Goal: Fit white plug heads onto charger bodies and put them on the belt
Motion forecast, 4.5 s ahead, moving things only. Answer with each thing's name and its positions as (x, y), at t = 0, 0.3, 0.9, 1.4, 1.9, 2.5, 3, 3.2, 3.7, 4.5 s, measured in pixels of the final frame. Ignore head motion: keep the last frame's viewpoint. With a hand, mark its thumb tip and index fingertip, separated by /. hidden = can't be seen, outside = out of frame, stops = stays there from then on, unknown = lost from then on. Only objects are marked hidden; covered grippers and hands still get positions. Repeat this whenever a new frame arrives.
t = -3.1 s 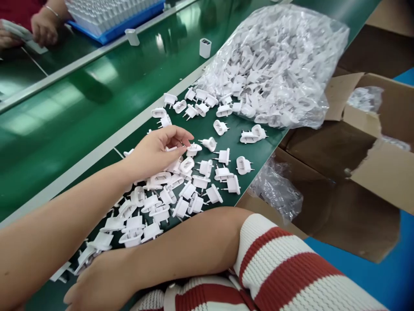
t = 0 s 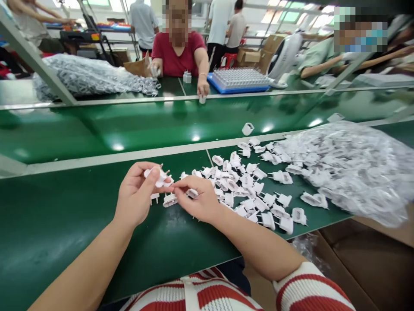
white two-pin plug head: (158, 177) (194, 182) (232, 189) (273, 180) (221, 184) (136, 256) (94, 284) (86, 281) (119, 243) (127, 239)
white charger body: (248, 129) (248, 129) (248, 129) (248, 129) (232, 123) (116, 224) (129, 247) (136, 239) (142, 230) (138, 233)
left hand: (162, 169)/(158, 171) (169, 175)/(163, 173) (183, 168)/(179, 175) (227, 137)/(217, 128) (215, 128)/(211, 121) (150, 191)/(145, 183) (159, 229)/(156, 214) (159, 233)/(159, 213) (160, 227)/(159, 217) (161, 227)/(160, 221)
right hand: (176, 190)/(170, 192) (181, 187)/(182, 188) (171, 184)/(176, 171) (197, 187)/(187, 180) (176, 184)/(175, 174) (177, 180)/(180, 179) (164, 197)/(168, 192) (161, 207)/(161, 200) (155, 216)/(154, 210) (154, 222)/(150, 216)

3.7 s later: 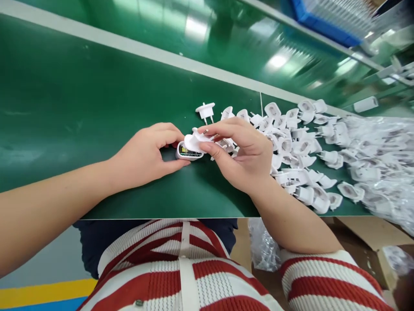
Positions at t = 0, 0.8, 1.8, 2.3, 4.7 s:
white two-pin plug head: (197, 141) (185, 149) hidden outside hidden
white charger body: (188, 152) (180, 155) (177, 124) hidden hidden
white two-pin plug head: hidden hidden (215, 146) (193, 145) (221, 142)
left hand: (192, 163)/(190, 151) (192, 163)/(191, 155) (195, 144)/(187, 142) (166, 73)/(153, 57) (215, 139)/(223, 121)
right hand: (202, 141)/(198, 134) (196, 151)/(187, 141) (187, 158)/(195, 115) (192, 155)/(186, 137) (212, 147)/(202, 136)

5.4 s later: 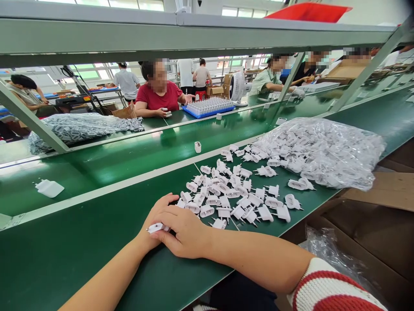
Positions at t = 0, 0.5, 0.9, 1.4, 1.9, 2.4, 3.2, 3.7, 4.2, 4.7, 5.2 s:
white two-pin plug head: (155, 228) (155, 230) (156, 227) (154, 245) (152, 241) (162, 217) (146, 220) (144, 227) (145, 228) (142, 232) (132, 250)
white charger body: (198, 147) (198, 147) (198, 147) (198, 147) (177, 151) (164, 211) (149, 228) (152, 230) (147, 233) (144, 230) (149, 243)
right hand: (153, 234)/(149, 228) (153, 235)/(148, 231) (154, 231)/(150, 228) (146, 256)/(145, 245) (139, 255)/(142, 240) (154, 220)/(154, 215) (160, 217)/(155, 213) (159, 219)/(152, 223) (158, 222)/(154, 222) (158, 225)/(142, 223) (155, 242)/(138, 235)

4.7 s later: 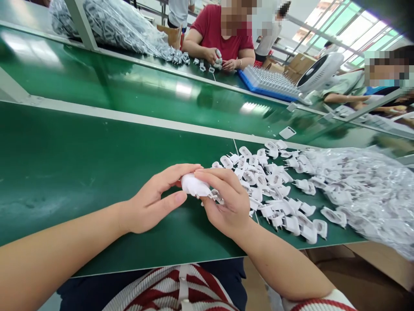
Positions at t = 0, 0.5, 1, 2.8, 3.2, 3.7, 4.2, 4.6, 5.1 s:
white two-pin plug head: (208, 192) (209, 207) (213, 200) (155, 96) (122, 89) stops
white charger body: (193, 185) (192, 202) (190, 198) (217, 95) (264, 83) stops
white two-pin plug head: hidden hidden hidden (200, 174) (203, 173) (197, 176) (222, 169) (208, 178) (189, 186)
white charger body: (287, 132) (287, 132) (287, 132) (287, 132) (287, 132) (214, 119) (171, 161) (179, 185) (189, 189)
left hand: (185, 192)/(204, 170) (177, 198)/(207, 182) (176, 203)/(203, 178) (178, 104)/(174, 106) (229, 121)/(225, 100) (238, 121)/(230, 113) (197, 174)/(192, 154) (194, 195)/(193, 183) (194, 197)/(193, 191)
right hand: (203, 186)/(195, 177) (199, 204)/(197, 190) (194, 201)/(194, 186) (202, 179)/(204, 176) (204, 191)/(196, 178) (188, 196)/(191, 185) (210, 174)/(207, 157) (204, 175)/(205, 175) (188, 186)/(191, 183)

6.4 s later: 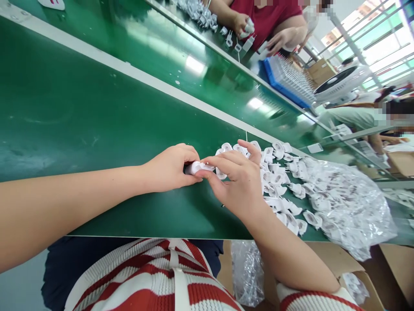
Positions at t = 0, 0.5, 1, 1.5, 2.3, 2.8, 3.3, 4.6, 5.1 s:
white two-pin plug head: (203, 166) (203, 167) (206, 157) (220, 166) (229, 196) (230, 201) (226, 195) (184, 107) (167, 48)
white charger body: (195, 170) (219, 179) (236, 176) (244, 176) (246, 178) (246, 180) (241, 174) (189, 117) (169, 59)
white two-pin plug head: hidden hidden hidden hidden hidden hidden hidden (212, 161) (220, 163)
left hand: (204, 178)/(199, 175) (208, 180)/(202, 172) (216, 177)/(208, 178) (215, 168)/(224, 164) (205, 187)/(248, 161) (204, 189)/(251, 168) (205, 186)/(247, 167) (203, 118)/(193, 114) (188, 61)/(168, 57)
right hand: (200, 165)/(201, 166) (199, 169)/(197, 161) (206, 183)/(216, 155) (212, 175)/(236, 152) (227, 180)/(258, 166) (240, 195)/(249, 160) (237, 187)/(243, 157) (214, 164)/(210, 162) (222, 171)/(217, 150)

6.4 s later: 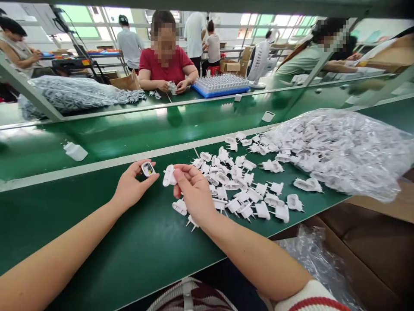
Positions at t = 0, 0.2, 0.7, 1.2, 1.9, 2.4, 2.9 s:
white two-pin plug head: (170, 176) (164, 178) (155, 192) (151, 199) (150, 206) (150, 207) (151, 199)
white charger body: (148, 169) (139, 206) (144, 207) (148, 209) (148, 211) (145, 212) (132, 214)
left hand: (161, 174)/(154, 163) (156, 209)/(153, 193) (159, 213)/(160, 199) (158, 217)/(161, 203) (158, 215)/(158, 211) (158, 215)/(158, 211) (157, 213)/(160, 203)
right hand: (174, 167)/(173, 168) (162, 178)/(167, 171) (155, 194)/(156, 184) (149, 203)/(156, 187) (151, 205)/(146, 205) (152, 205)/(147, 205) (145, 214)/(140, 192)

